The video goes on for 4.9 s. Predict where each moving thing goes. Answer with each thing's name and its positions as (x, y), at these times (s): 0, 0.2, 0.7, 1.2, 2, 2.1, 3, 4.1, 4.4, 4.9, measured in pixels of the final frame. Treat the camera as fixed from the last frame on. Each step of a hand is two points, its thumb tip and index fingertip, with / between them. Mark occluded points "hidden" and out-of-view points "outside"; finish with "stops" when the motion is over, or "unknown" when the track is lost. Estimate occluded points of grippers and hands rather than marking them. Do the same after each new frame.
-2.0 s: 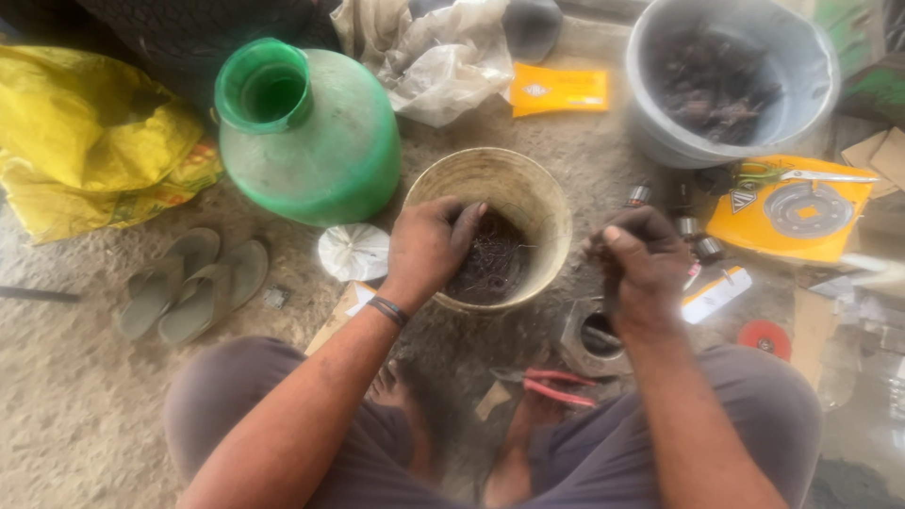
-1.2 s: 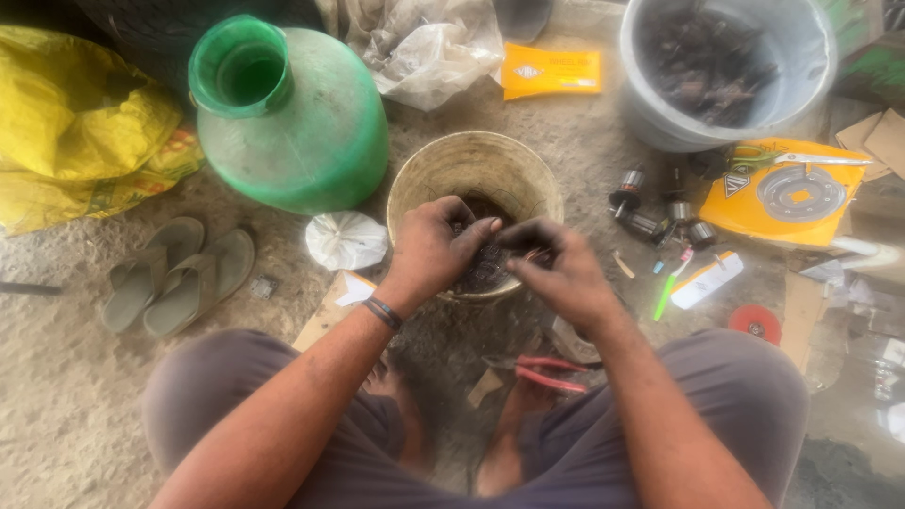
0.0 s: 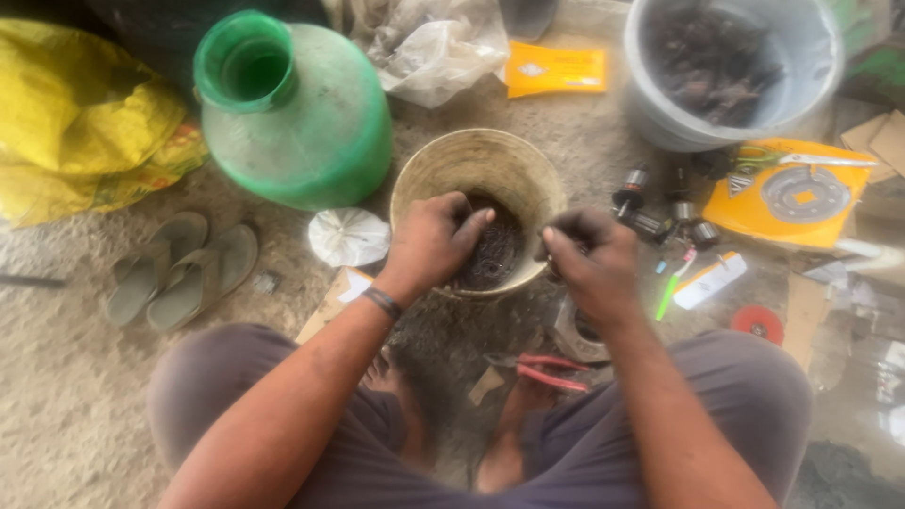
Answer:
round toothed metal stator: (464, 229) (438, 209) (432, 206) (453, 228) (447, 237) (450, 240) hidden (505, 286) (535, 312) (515, 319)
tangled copper wire bundle: (573, 250) (579, 250) (596, 248) (613, 247) (611, 221) (609, 218) (559, 267) (523, 255) (514, 251) (508, 246)
left hand: (489, 212)/(466, 222) (460, 179)/(441, 198) (439, 162)/(428, 190) (480, 218)/(456, 229) (462, 231)/(461, 234) (467, 229)/(466, 232) (542, 311)/(574, 226) (502, 282)/(519, 263) (521, 270)/(518, 254) (512, 274)/(527, 256)
right hand: (546, 232)/(542, 235) (549, 251)/(547, 254) (564, 252)/(563, 253) (625, 207)/(624, 213) (607, 229)/(613, 192) (609, 229)/(616, 194) (539, 279)/(563, 247) (561, 237)/(552, 244) (551, 257)/(537, 266) (521, 267)/(526, 259)

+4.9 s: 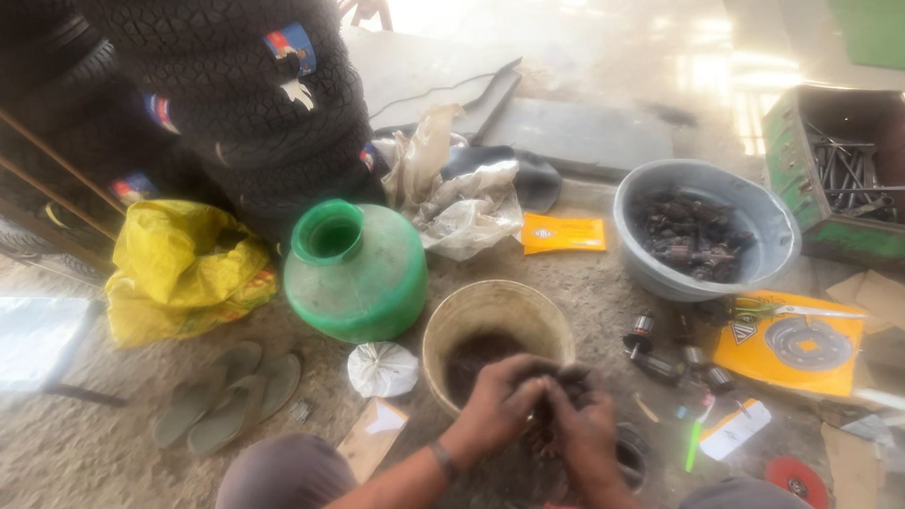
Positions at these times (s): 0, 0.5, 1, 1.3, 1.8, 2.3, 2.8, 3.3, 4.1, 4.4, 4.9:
round toothed metal stator: (544, 431) (541, 387) (544, 390) (546, 392) hidden hidden hidden (546, 453) hidden hidden (564, 418)
tangled copper wire bundle: (535, 359) (530, 355) (526, 352) (532, 341) (511, 324) hidden hidden hidden (567, 415) (597, 403) (654, 379)
left hand: (539, 382)/(551, 368) (528, 336)/(523, 371) (519, 356)/(528, 337) (534, 352)/(529, 332) (522, 332)/(511, 312) (523, 334)/(515, 318) (519, 353)/(518, 340) (514, 335)/(507, 324) (553, 397)/(555, 393) (568, 405)/(581, 372) (560, 395)/(570, 386)
right hand: (548, 383)/(552, 376) (522, 396)/(526, 376) (549, 379)/(544, 370) (542, 379)/(533, 370) (534, 394)/(532, 394) (527, 431)/(524, 419) (536, 439)/(529, 424) (546, 447)/(540, 440) (572, 388)/(564, 373) (596, 374)/(557, 375) (664, 356)/(635, 367)

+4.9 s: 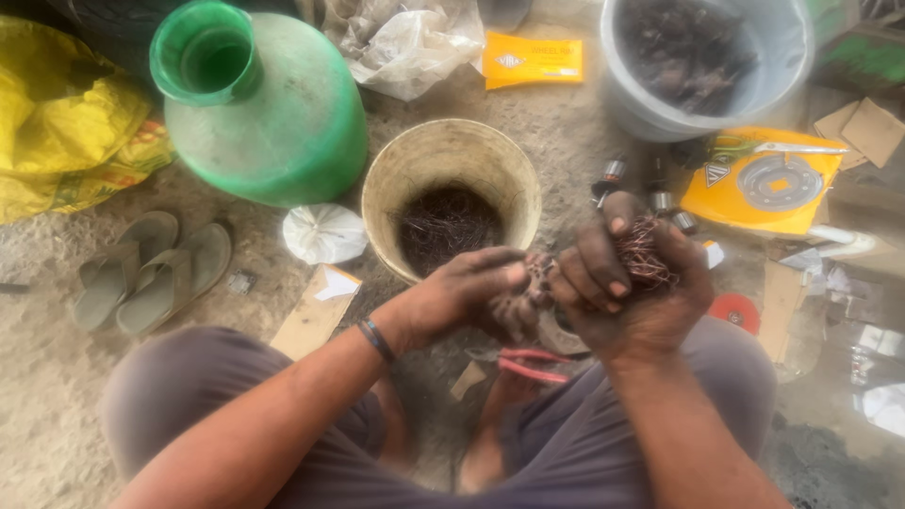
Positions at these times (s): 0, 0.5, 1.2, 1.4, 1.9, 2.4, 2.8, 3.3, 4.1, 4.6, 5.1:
round toothed metal stator: (520, 294) (489, 243) (453, 217) (473, 231) (452, 217) (445, 209) (423, 197) (376, 173) (358, 176) (343, 158) (427, 208)
tangled copper wire bundle: (645, 256) (614, 238) (583, 259) (607, 236) (610, 240) (604, 262) (620, 233) (633, 224) (680, 219) (629, 223) hidden
left hand: (516, 272)/(528, 255) (495, 255)/(487, 219) (469, 213)/(454, 177) (483, 241)/(476, 198) (463, 205)/(447, 172) (451, 200)/(436, 167) (420, 178)/(408, 159) (376, 146)/(373, 132) (362, 153)/(344, 137) (338, 131)/(324, 112) (437, 202)/(428, 164)
right hand: (663, 224)/(621, 241) (581, 233)/(571, 216) (553, 260)/(552, 256) (571, 238)/(569, 237) (579, 240)/(581, 236) (606, 237)/(603, 241) (598, 233)/(601, 232) (611, 216)/(610, 215) (719, 174)/(680, 189) (634, 198)/(642, 204) (658, 206)/(661, 161)

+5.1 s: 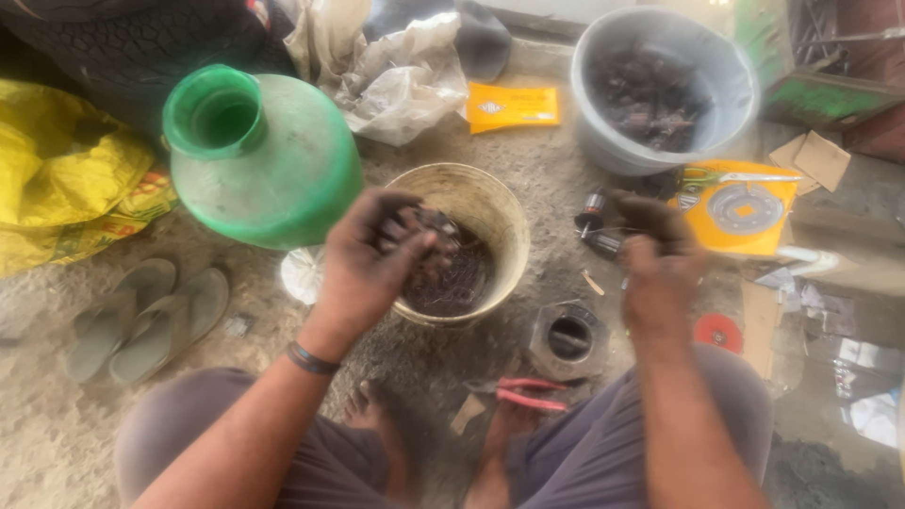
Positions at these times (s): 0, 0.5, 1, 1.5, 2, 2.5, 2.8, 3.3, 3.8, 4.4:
round toothed metal stator: (420, 243) (450, 252) (456, 261) (441, 252) (419, 228) (394, 211) (442, 255) (460, 267) (449, 254) (415, 227)
tangled copper wire bundle: hidden hidden hidden hidden hidden hidden (597, 266) (529, 292) hidden hidden
left hand: (429, 238)/(420, 204) (458, 256)/(452, 216) (462, 267)/(460, 227) (448, 257)/(442, 218) (412, 212)/(407, 181) (395, 201)/(380, 174) (452, 249)/(443, 222) (470, 269)/(466, 237) (453, 248)/(444, 217) (422, 213)/(405, 190)
right hand: (629, 234)/(629, 194) (476, 281)/(466, 261) (491, 273)/(490, 270) (525, 257)/(509, 249) (542, 267)/(527, 260) (546, 275)/(531, 269) (606, 241)/(597, 230) (506, 298)/(501, 276) (505, 275)/(501, 268) (529, 262)/(533, 267)

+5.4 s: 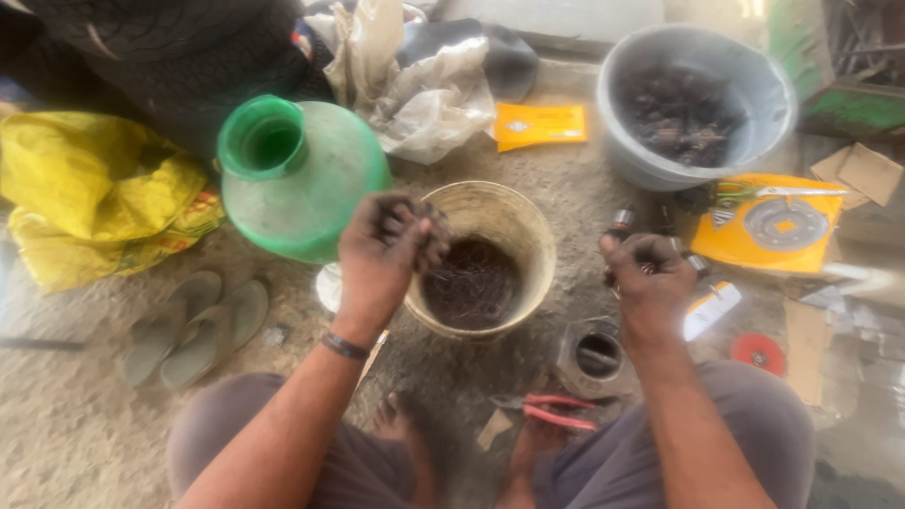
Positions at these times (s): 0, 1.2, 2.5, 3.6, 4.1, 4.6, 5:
round toothed metal stator: (413, 233) (496, 305) (465, 259) (431, 242) (421, 226) (414, 227) (481, 287)
tangled copper wire bundle: (636, 269) (604, 273) hidden hidden hidden (623, 280) (664, 262)
left hand: (424, 226)/(413, 204) (511, 309)/(515, 283) (473, 257)/(471, 219) (413, 228)/(420, 206) (405, 211)/(417, 189) (397, 207)/(405, 192) (493, 289)/(495, 264)
right hand: (608, 242)/(620, 257) (627, 217)/(608, 240) (539, 287)/(529, 284) (593, 259)/(587, 257) (577, 261)/(573, 260) (621, 238)/(616, 239) (678, 226)/(689, 206)

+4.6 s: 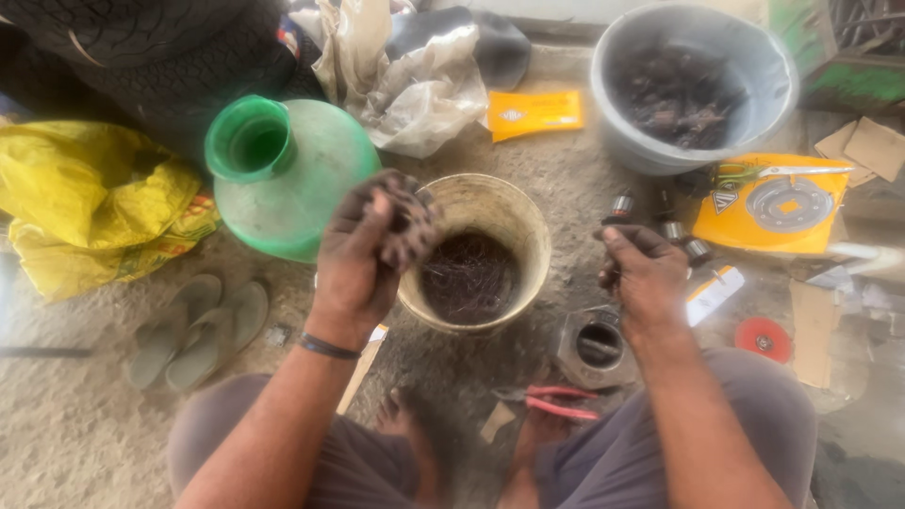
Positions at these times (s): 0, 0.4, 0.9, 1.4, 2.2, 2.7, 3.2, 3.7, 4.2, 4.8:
round toothed metal stator: (400, 223) (471, 282) (478, 271) (458, 259) (429, 238) (491, 288) (474, 274) (469, 265) (469, 263) (433, 234)
tangled copper wire bundle: (614, 271) (654, 252) hidden hidden hidden (586, 262) (565, 284) hidden hidden hidden
left hand: (382, 204)/(390, 189) (483, 284)/(485, 259) (478, 265)/(481, 231) (454, 237)/(451, 209) (416, 218)/(424, 201) (505, 288)/(508, 258) (475, 262)/(479, 239) (470, 254)/(469, 228) (471, 250)/(469, 221) (428, 218)/(424, 196)
right hand: (611, 229)/(606, 230) (667, 215)/(678, 195) (514, 297)/(506, 280) (526, 276)/(524, 279) (560, 262)/(561, 262) (612, 237)/(607, 235) (532, 288)/(519, 252) (523, 290)/(519, 285) (545, 275)/(542, 273) (556, 269)/(558, 276)

